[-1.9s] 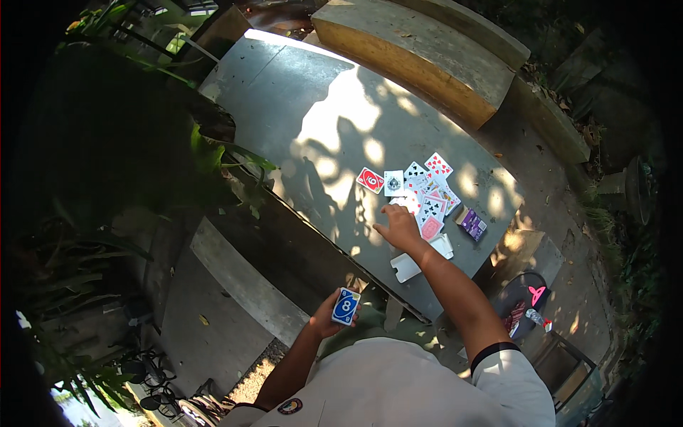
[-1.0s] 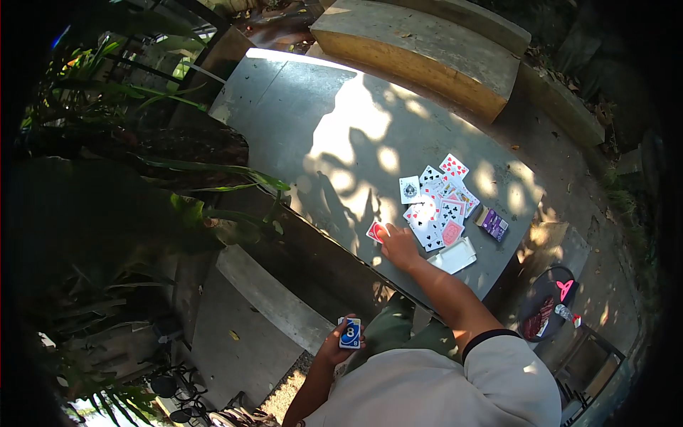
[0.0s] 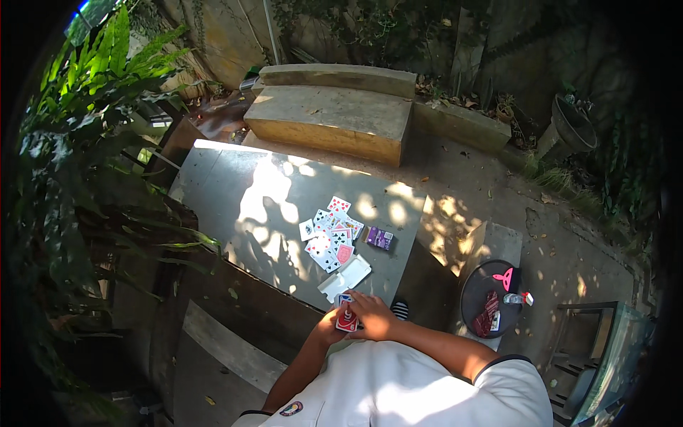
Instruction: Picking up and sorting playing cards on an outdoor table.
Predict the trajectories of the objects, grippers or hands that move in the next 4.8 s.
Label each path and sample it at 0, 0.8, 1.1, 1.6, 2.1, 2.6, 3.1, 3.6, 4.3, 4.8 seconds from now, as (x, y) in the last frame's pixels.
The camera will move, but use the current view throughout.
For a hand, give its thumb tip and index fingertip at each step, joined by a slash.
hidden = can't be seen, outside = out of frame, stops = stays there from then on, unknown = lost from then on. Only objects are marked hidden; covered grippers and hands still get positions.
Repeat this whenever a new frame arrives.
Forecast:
stack of UNO cards: (346, 316) (359, 337) (345, 345) (342, 346) (406, 250) (445, 226) (391, 216) (348, 279) (332, 320) hidden
purple card box: (380, 238) (380, 238) (380, 238) (380, 238) (380, 238) (373, 237) (370, 239) (344, 295) (322, 342) (317, 343)
left hand: (342, 303)/(354, 299) (345, 320)/(360, 310) (337, 335)/(346, 318) (336, 345)/(342, 322) (388, 262)/(392, 269) (391, 235)/(369, 251) (378, 257)/(357, 239) (363, 297)/(333, 289) (344, 338)/(313, 329) (343, 337)/(313, 330)
right hand: (351, 334)/(349, 305) (363, 350)/(351, 324) (348, 359)/(337, 334) (341, 341)/(332, 330) (407, 244)/(405, 244) (447, 220)/(444, 220) (394, 212)/(393, 211) (348, 273)/(350, 267) (332, 318)/(331, 310) (338, 336)/(329, 322)

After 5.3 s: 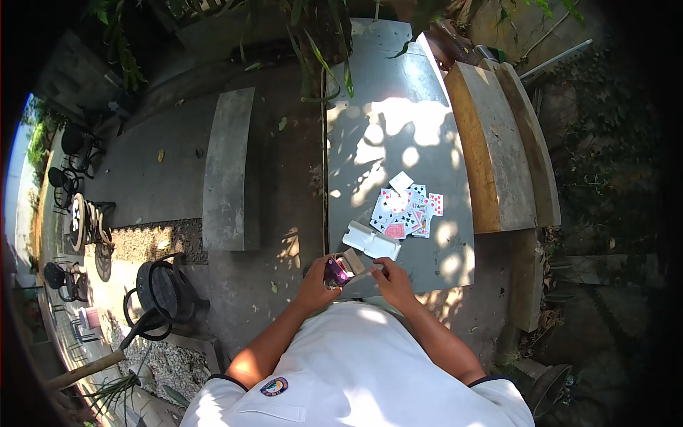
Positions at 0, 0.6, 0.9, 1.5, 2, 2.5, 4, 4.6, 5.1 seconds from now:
purple card box: (339, 270) (385, 273) (400, 273) (391, 282) (366, 297) (375, 327) (399, 366) hidden hidden
left hand: (339, 290)/(333, 257) (376, 293)/(365, 265) (388, 293)/(383, 265) (376, 298)/(374, 269) (347, 309)/(359, 282) (349, 329)/(370, 310) (362, 353)/(363, 342) (287, 312)/(285, 308) (285, 303)/(283, 298)
right hand: (374, 271)/(377, 265) (384, 266)/(386, 268) (396, 273)/(397, 269) (392, 278)/(391, 272) (370, 295)/(374, 289) (372, 322)/(376, 322) (380, 364)/(384, 363) (387, 341)/(394, 336) (391, 313)/(396, 309)

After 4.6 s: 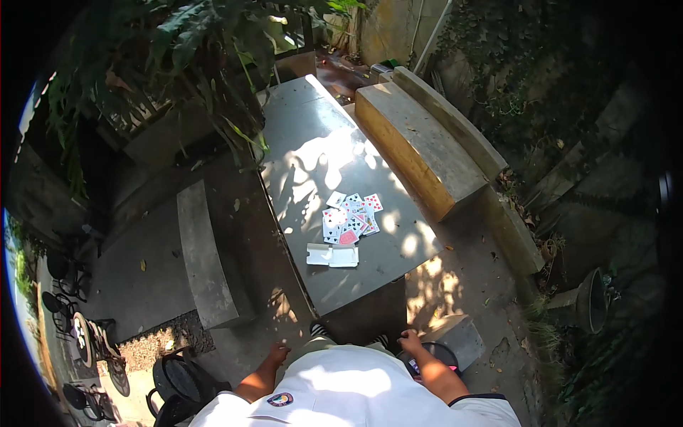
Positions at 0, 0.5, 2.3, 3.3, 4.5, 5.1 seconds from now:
stack of playing cards: hidden hidden (361, 286) (348, 303) (359, 294) (354, 295)
red-backed playing card: hidden hidden (362, 220) (362, 233) stops
left hand: (293, 350)/(290, 349) (289, 344)/(286, 343) (352, 271)/(364, 279) (339, 290)/(346, 293) (359, 284)/(360, 282) (355, 286)/(355, 281)
right hand: (397, 340)/(402, 334) (381, 308)/(384, 304) (377, 277)/(360, 267) (356, 244)/(358, 249) (375, 233)/(381, 232) (374, 238)/(381, 238)

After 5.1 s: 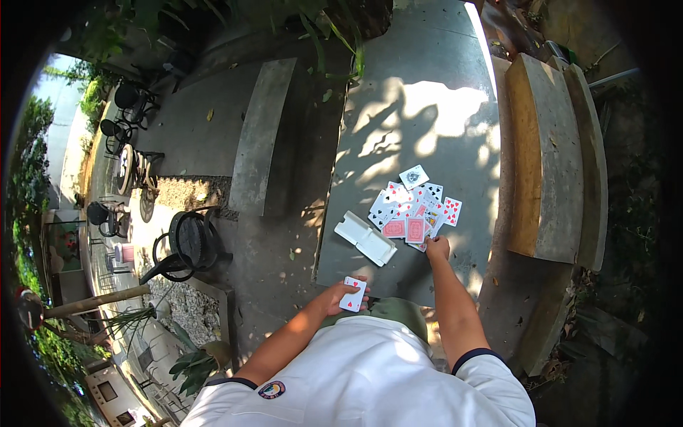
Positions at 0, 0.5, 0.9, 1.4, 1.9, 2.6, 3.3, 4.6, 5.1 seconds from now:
stack of playing cards: (352, 295) (353, 281) (367, 282) (353, 292) (360, 287) (368, 276) (337, 288) (311, 271) (323, 278)
face playing card: (422, 242) (429, 250) (368, 280) hidden hidden hidden hidden hidden hidden
left hand: (358, 289)/(365, 280) (358, 265)/(366, 266) (369, 276)/(380, 267) (354, 277)/(362, 275) (362, 267)/(370, 272) (379, 252)/(388, 268) (335, 272)/(345, 275) (318, 256)/(328, 266) (322, 275)/(333, 274)
right hand: (425, 238)/(431, 243) (429, 252)/(430, 254) (386, 271)/(392, 263) (420, 242)/(424, 222) (416, 256)/(421, 254) (362, 289)/(376, 273) (419, 242)/(437, 226) (295, 280)/(312, 275) (307, 285)/(328, 276)

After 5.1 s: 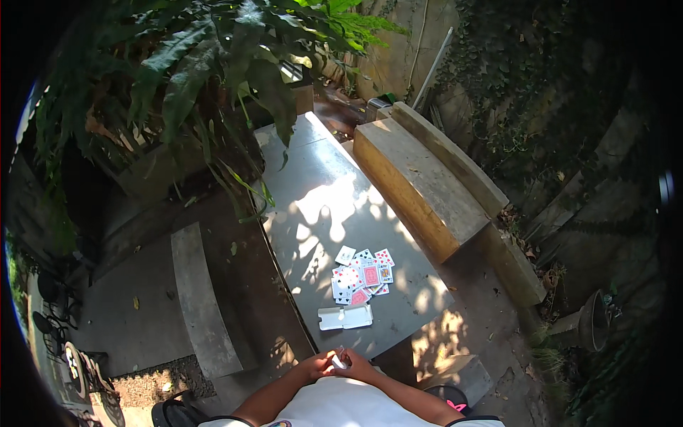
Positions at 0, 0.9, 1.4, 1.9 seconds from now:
stack of playing cards: (339, 362) (348, 370) (348, 375) (347, 353)
left hand: (337, 361)/(343, 355) (339, 305)/(330, 287) (333, 299)/(330, 286) (345, 344)/(346, 344)
right hand: (333, 372)/(342, 358) (333, 371)/(348, 370) (336, 376)/(349, 379) (343, 367)/(354, 354)

